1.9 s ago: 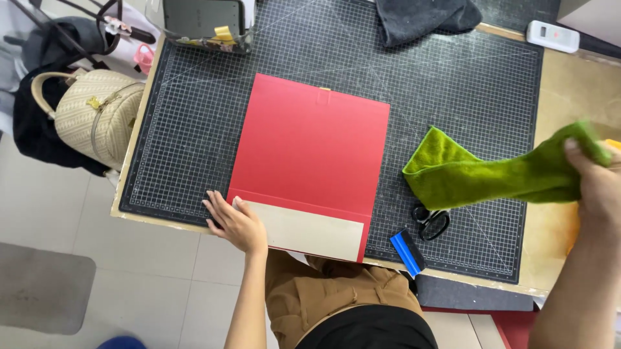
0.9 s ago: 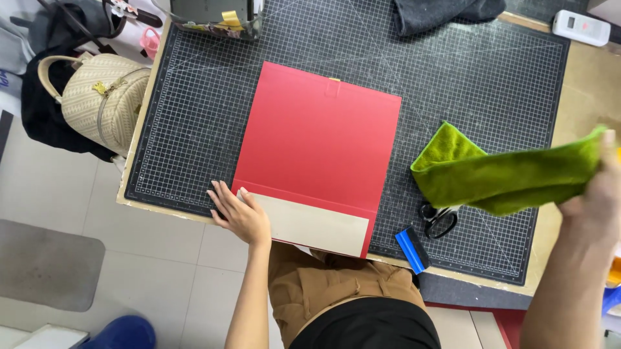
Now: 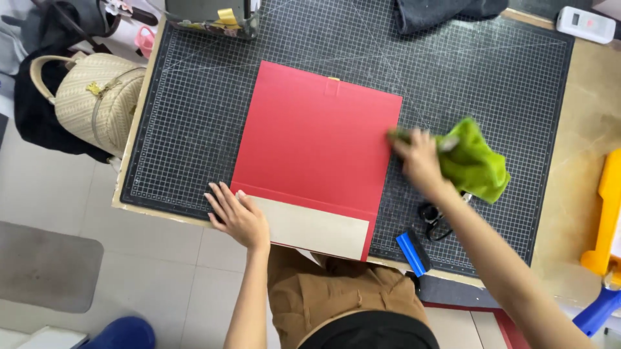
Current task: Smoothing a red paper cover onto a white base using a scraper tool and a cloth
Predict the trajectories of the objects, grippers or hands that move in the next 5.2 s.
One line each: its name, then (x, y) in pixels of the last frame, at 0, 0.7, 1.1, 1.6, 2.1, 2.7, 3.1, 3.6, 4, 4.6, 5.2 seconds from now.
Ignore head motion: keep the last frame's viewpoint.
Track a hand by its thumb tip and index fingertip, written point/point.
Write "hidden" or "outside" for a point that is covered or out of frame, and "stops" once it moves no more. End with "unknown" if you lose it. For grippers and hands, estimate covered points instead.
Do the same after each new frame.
green cloth: (471, 162) (456, 169) (458, 157) (434, 154) (439, 126) (397, 120) (383, 119) (406, 130) (413, 133) (463, 125) (463, 125)
blue scraper with black edge: (413, 253) (413, 253) (413, 253) (413, 253) (413, 253) (413, 253) (413, 253) (413, 253) (413, 253) (409, 245) (325, 189)
left hand: (239, 192)/(221, 183) (238, 191)/(222, 181) (239, 191)/(222, 181) (239, 192)/(222, 182) (236, 193)/(221, 181) (232, 197)/(218, 181) (231, 199)/(217, 181) (230, 199)/(215, 182) (235, 204)/(218, 181) (242, 207)/(230, 177) (272, 163)/(259, 113)
right hand: (405, 158)/(388, 142) (376, 209)/(365, 209) (362, 187)/(357, 171) (343, 189)/(330, 186) (339, 129)/(318, 122) (293, 145)/(271, 142) (279, 138)/(264, 131) (343, 215)/(318, 202) (408, 217)/(388, 209) (403, 240)/(426, 229) (331, 195)/(333, 178)

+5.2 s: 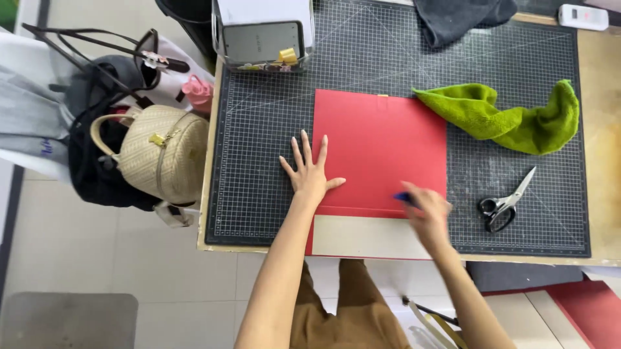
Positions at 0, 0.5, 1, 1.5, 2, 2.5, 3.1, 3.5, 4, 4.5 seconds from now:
blue scraper with black edge: (408, 199) (374, 174) (371, 163) (366, 148) (365, 146) (367, 141) (354, 148) (351, 148) (462, 195) (392, 161)
left hand: (344, 183)/(325, 139) (345, 181)/(326, 138) (344, 182)/(325, 138) (343, 181)/(325, 137) (344, 182)/(326, 138) (343, 182)/(325, 138) (343, 181)/(325, 137) (344, 182)/(326, 138) (388, 193)/(390, 163) (320, 141)/(309, 115)
right hand: (405, 204)/(407, 188) (371, 179)/(375, 171) (369, 167)/(373, 159) (365, 158)/(368, 149) (365, 153)/(369, 145) (365, 145)/(370, 137) (356, 151)/(358, 144) (354, 153)/(355, 146) (468, 178)/(474, 180) (383, 168)/(391, 149)

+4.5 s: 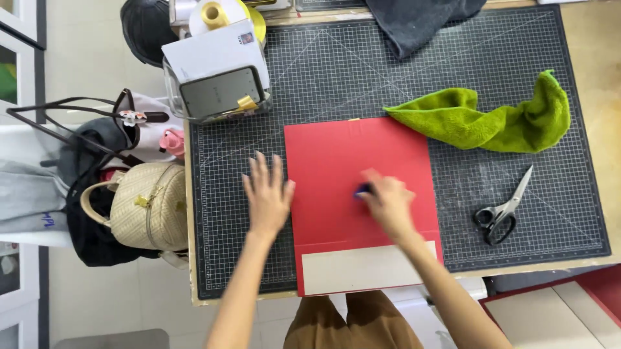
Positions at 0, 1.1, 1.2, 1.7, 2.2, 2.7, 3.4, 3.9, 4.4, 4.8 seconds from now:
blue scraper with black edge: (366, 190) (319, 140) (318, 146) (332, 178) (351, 142) (368, 144) (381, 132) (383, 140) (381, 128) (383, 146)
left hand: (291, 179)/(277, 155) (297, 186)/(294, 164) stops
right hand: (363, 193)/(369, 172) (319, 143)/(317, 139) (318, 145)/(317, 140) (343, 174)/(331, 169) (359, 144)/(351, 136) (370, 150)/(367, 144) (374, 141)/(363, 135) (374, 143)/(364, 137) (373, 130)/(362, 124) (375, 150)/(363, 141)

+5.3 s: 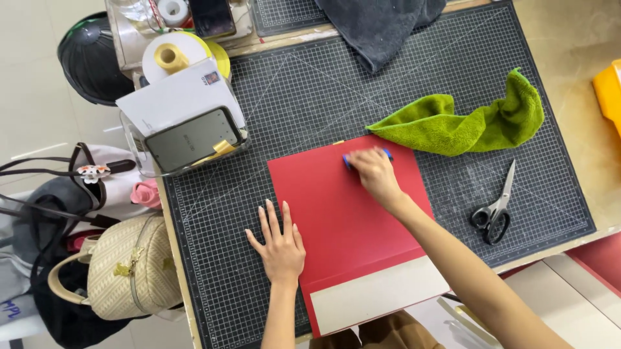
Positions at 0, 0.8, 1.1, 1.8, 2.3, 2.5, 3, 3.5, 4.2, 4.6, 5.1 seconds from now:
blue scraper with black edge: (367, 158) (364, 165) (362, 166) (359, 155) (358, 159) (357, 155) (359, 152) (366, 157) (368, 174) (362, 158) (353, 143)
right hand: (357, 163)/(347, 160) (357, 170)/(344, 166) (356, 172)/(342, 165) (354, 169)/(339, 158) (353, 167)/(337, 158) (351, 163)/(336, 153) (356, 161)/(339, 152) (361, 166)/(345, 154) (365, 179)/(347, 171) (359, 166)/(340, 157) (349, 151)/(332, 145)

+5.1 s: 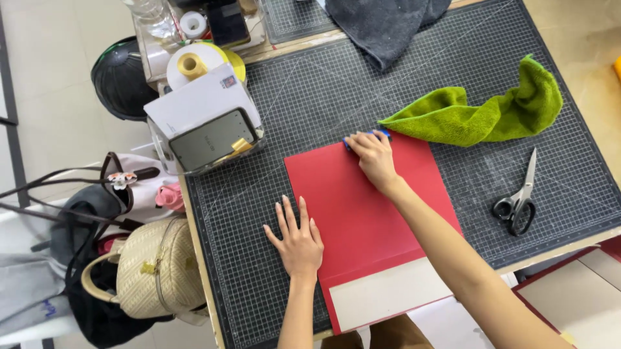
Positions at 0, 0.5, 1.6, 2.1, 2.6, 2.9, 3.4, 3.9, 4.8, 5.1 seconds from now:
blue scraper with black edge: (367, 139) (412, 158) (378, 137) (364, 132) (419, 113) (316, 159) (421, 135) (459, 218) (455, 225) (457, 219)
left hand: (311, 222)/(303, 199) (313, 222)/(305, 199) (311, 225)/(303, 202) (311, 227)/(302, 203) (312, 226)/(302, 202) (310, 224)/(301, 201) (310, 227)/(300, 203) (308, 225)/(302, 203) (307, 223)/(301, 205) (358, 251)/(365, 240)
right hand: (363, 146)/(346, 141) (413, 140)/(418, 131) (372, 143)/(379, 124) (375, 134)/(386, 111) (410, 116)/(429, 97) (321, 155)/(317, 131) (421, 152)/(431, 126) (449, 220)/(472, 204) (451, 230)/(459, 208) (452, 222)/(454, 203)

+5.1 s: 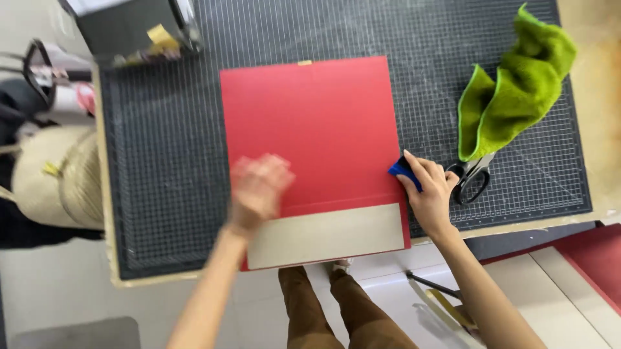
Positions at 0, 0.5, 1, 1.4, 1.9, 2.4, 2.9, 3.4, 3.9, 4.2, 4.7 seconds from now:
blue scraper with black edge: (405, 172) (390, 173) (383, 160) (378, 169) (378, 176) (390, 167) (399, 145) (392, 146) (357, 181) (342, 70) (318, 131)
left hand: (282, 182)/(293, 171) (375, 259)/(386, 233) (372, 254)/(381, 232) (370, 258)/(379, 236) (373, 260)/(379, 246) (370, 252)/(381, 246) (372, 250)/(381, 246) (372, 251)/(383, 247) (368, 246)/(379, 246) (374, 248)/(383, 244) (378, 248)/(393, 238)
right hand: (399, 175)/(406, 152) (384, 174)/(384, 162) (372, 159)/(379, 154) (370, 164)/(374, 159) (367, 174)/(372, 162) (381, 165)/(386, 155) (391, 147)/(396, 138) (385, 146)/(388, 136) (360, 175)/(357, 162) (342, 81)/(339, 64) (323, 132)/(318, 125)

